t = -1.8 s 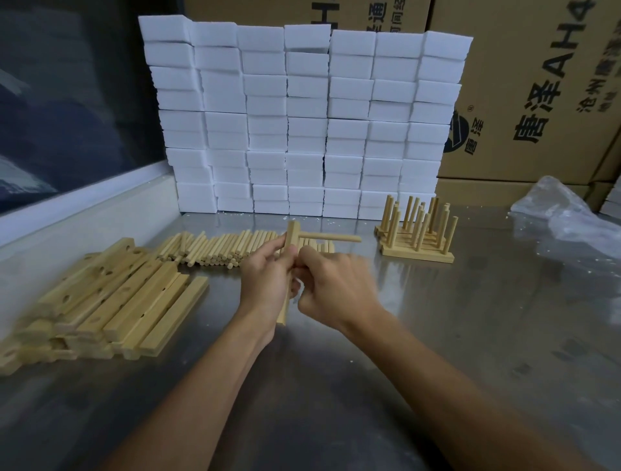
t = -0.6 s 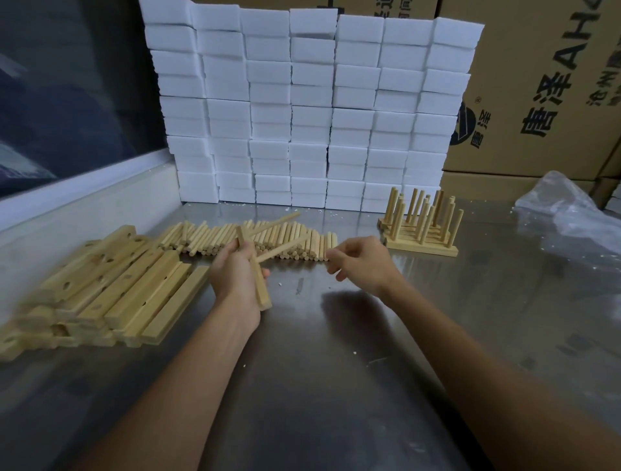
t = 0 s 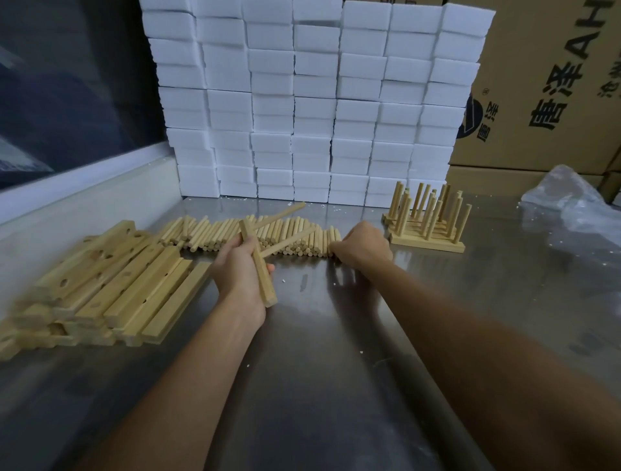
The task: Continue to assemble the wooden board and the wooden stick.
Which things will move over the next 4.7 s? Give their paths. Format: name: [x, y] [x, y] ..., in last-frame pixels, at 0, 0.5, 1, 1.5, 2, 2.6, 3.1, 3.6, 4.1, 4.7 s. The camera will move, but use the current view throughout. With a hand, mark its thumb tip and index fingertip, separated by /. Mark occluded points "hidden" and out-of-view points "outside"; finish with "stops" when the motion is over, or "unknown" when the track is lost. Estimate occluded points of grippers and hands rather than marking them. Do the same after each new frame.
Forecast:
wooden bar with pegs: [258, 264] [259, 263] [261, 263] [261, 262] [261, 260] [262, 260] [269, 256] [278, 251] [287, 243] [291, 243]
wooden dowel: [287, 242] [289, 242] [292, 245] [292, 244] [289, 239] [287, 231] [302, 233] [315, 246] [325, 247] [329, 247]
wooden dowel: [336, 250] [341, 230] [374, 260] [351, 238] [324, 245] [306, 268] [296, 278] [296, 286] [300, 281] [306, 284]
left hand: [250, 238]/[250, 227] [251, 240]/[250, 230] [255, 240]/[255, 228] [254, 240]/[254, 227] [253, 238]/[254, 228] [257, 235]/[264, 235] [269, 228]/[277, 226] [279, 224]/[279, 213] [289, 218]/[290, 204] [292, 220]/[291, 204]
right hand: [335, 246]/[343, 250] [346, 213]/[348, 225] [373, 215]/[355, 213] [346, 226]/[346, 237] [331, 249]/[315, 232] [290, 268]/[297, 270] [288, 281]/[285, 282] [293, 285]/[296, 291] [297, 281]/[303, 294] [302, 280]/[304, 294]

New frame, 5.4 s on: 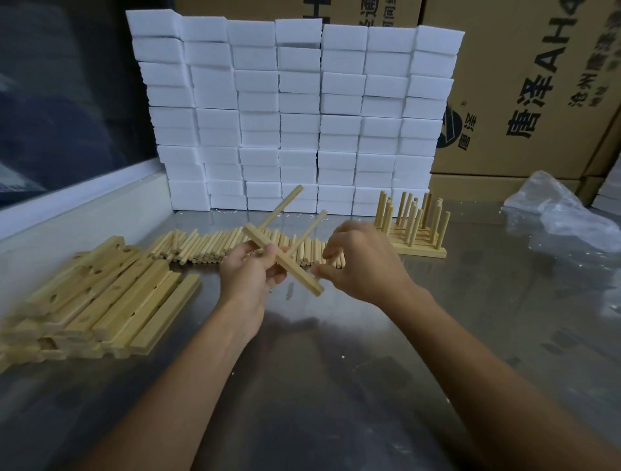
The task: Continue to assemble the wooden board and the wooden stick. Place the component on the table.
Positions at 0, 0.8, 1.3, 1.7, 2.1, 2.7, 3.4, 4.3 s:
wooden bar with pegs: [283, 259] [296, 266] [392, 252] [417, 264] [416, 262] [413, 253] stops
wooden bar with three holes: [166, 312] [166, 312] [166, 312] [166, 312] [166, 312] [166, 312] [162, 318] [264, 252]
wooden dowel: [307, 233] [315, 235] [406, 226] [428, 238] [428, 238] [421, 229] stops
wooden dowel: [330, 262] [344, 242] [434, 234] [459, 240] [461, 240] [449, 231] stops
left hand: [272, 247]/[273, 242] [292, 266]/[287, 256] [293, 265]/[283, 261] [291, 264]/[284, 262] [292, 264]/[286, 262] [293, 267]/[289, 265] [243, 269]/[236, 266] [261, 256]/[258, 244]
right hand: [309, 266]/[323, 256] [303, 269]/[312, 267] [400, 260]/[398, 257] [438, 269]/[432, 269] [429, 269]/[429, 272] [408, 258]/[416, 258] [403, 262]/[413, 259] [400, 257]/[407, 256]

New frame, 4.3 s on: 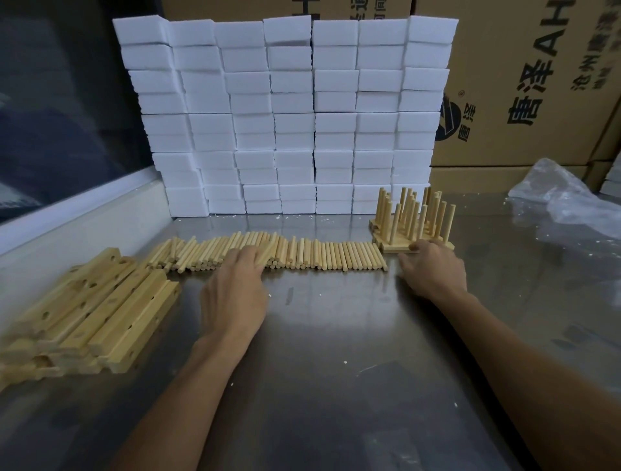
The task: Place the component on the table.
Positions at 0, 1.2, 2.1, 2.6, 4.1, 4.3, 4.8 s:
wooden bar with three holes: [260, 256] [275, 283] [258, 277] [264, 277] [292, 276] [295, 276] [296, 270]
wooden dowel: hidden [401, 221] [305, 251] [305, 255] [322, 240] [323, 238] [325, 233]
left hand: [258, 260]/[255, 248] [284, 261]/[284, 251] [287, 259]/[269, 246] [277, 244]/[282, 244] [297, 248]/[303, 223] [299, 245]/[308, 227] [300, 239]/[310, 228]
right hand: [402, 254]/[409, 253] [394, 218]/[396, 211] [309, 257]/[315, 236] [303, 253]/[289, 244] [315, 233]/[318, 244] [316, 235]/[319, 243] [319, 232]/[325, 242]

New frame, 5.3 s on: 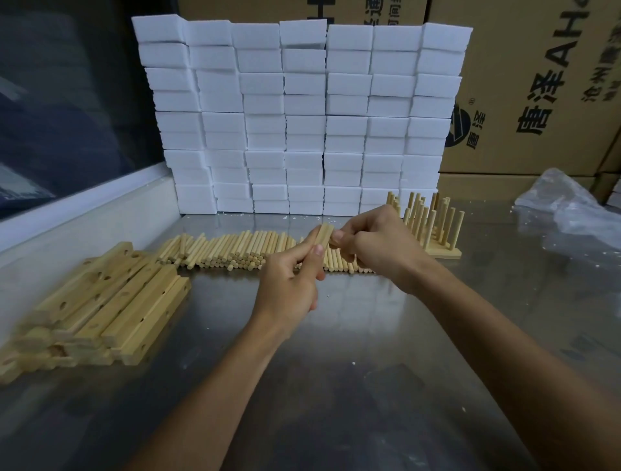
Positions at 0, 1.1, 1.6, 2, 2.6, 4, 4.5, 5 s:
wooden bar with three holes: [309, 267] [273, 292] [272, 291] [272, 291] [272, 291] [290, 277] [291, 284] [293, 280]
wooden dowel: [343, 238] [297, 239] [295, 238] [296, 237] [297, 237] [328, 235] [330, 243] [334, 241]
wooden dowel: hidden [382, 267] [389, 262] [371, 244] [348, 249] [307, 270] [308, 277] [310, 277]
left hand: [313, 244]/[320, 224] [268, 260]/[279, 257] [266, 259]/[278, 258] [267, 259]/[278, 257] [267, 259]/[277, 256] [288, 242]/[300, 238] [292, 248]/[303, 257] [293, 245]/[304, 245]
right hand: [333, 231]/[334, 250] [376, 274]/[379, 277] [391, 271]/[395, 268] [367, 243]/[366, 224] [339, 232]/[340, 243] [301, 274]/[299, 275] [302, 279]/[307, 281] [304, 266]/[307, 282]

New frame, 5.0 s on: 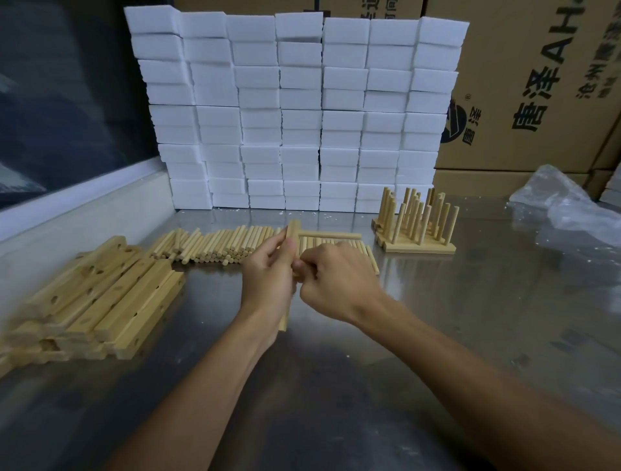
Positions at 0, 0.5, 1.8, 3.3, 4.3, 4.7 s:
wooden bar with three holes: [289, 274] [271, 278] [260, 281] [258, 278] [260, 274] [263, 269]
wooden dowel: [330, 235] [297, 232] [274, 227] [271, 222] [278, 218] [290, 219]
wooden dowel: [306, 271] [298, 266] [283, 253] [283, 248] [288, 246] [298, 253]
wooden dowel: hidden hidden [378, 265] [343, 227] [288, 291] [283, 297]
left hand: [289, 239]/[299, 239] [264, 243]/[276, 242] [252, 249]/[267, 255] [250, 247]/[264, 252] [252, 238]/[270, 246] [256, 234]/[270, 243]
right hand: [300, 260]/[303, 276] [306, 226]/[314, 262] [379, 272]/[383, 273] [339, 215]/[335, 221] [274, 297]/[262, 293] [281, 304]/[282, 303]

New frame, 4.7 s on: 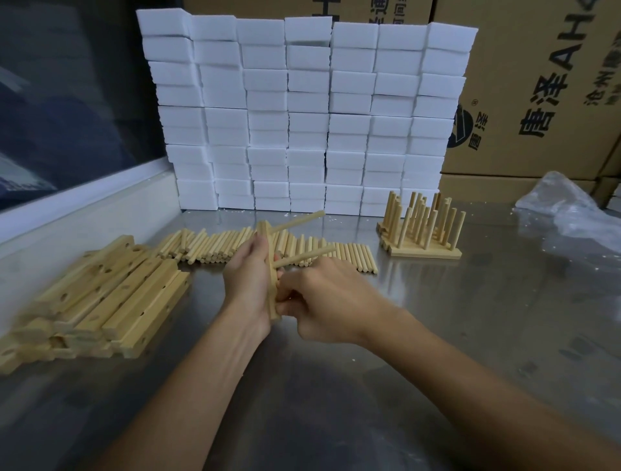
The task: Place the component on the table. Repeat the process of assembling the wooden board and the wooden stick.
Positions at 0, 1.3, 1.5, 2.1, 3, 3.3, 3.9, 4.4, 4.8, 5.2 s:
wooden bar with three holes: [269, 271] [276, 273] [285, 267] [297, 260] [414, 273] [424, 266] [441, 263] [428, 258] stops
wooden dowel: [297, 221] [301, 225] [286, 215] [280, 219] [390, 245] [400, 238] [422, 237] [403, 234] stops
wooden dowel: [304, 255] [306, 262] [311, 241] [317, 229] [424, 247] [434, 241] [456, 240] [433, 234] stops
wooden dowel: [289, 299] [308, 305] [338, 270] [351, 235] [458, 247] [468, 243] [489, 244] [462, 235] stops
wooden dowel: [373, 259] [373, 259] [373, 259] [373, 259] [373, 259] [387, 248] [379, 251] stops
left hand: [263, 236]/[276, 245] [266, 237]/[274, 237] [266, 242]/[276, 243] [284, 259]/[284, 246] [291, 268]/[289, 265] [291, 268]/[289, 264] [293, 267]/[293, 264] [293, 267]/[293, 266] [290, 268]/[293, 267] [231, 264]/[230, 260]
right hand: [287, 307]/[288, 306] [296, 301]/[315, 304] [323, 275]/[333, 274] [307, 264]/[313, 256] [436, 278]/[428, 276] [429, 271]/[435, 274] [435, 269]/[451, 271] [409, 265]/[428, 262] [403, 268]/[411, 276] [387, 272]/[390, 276]

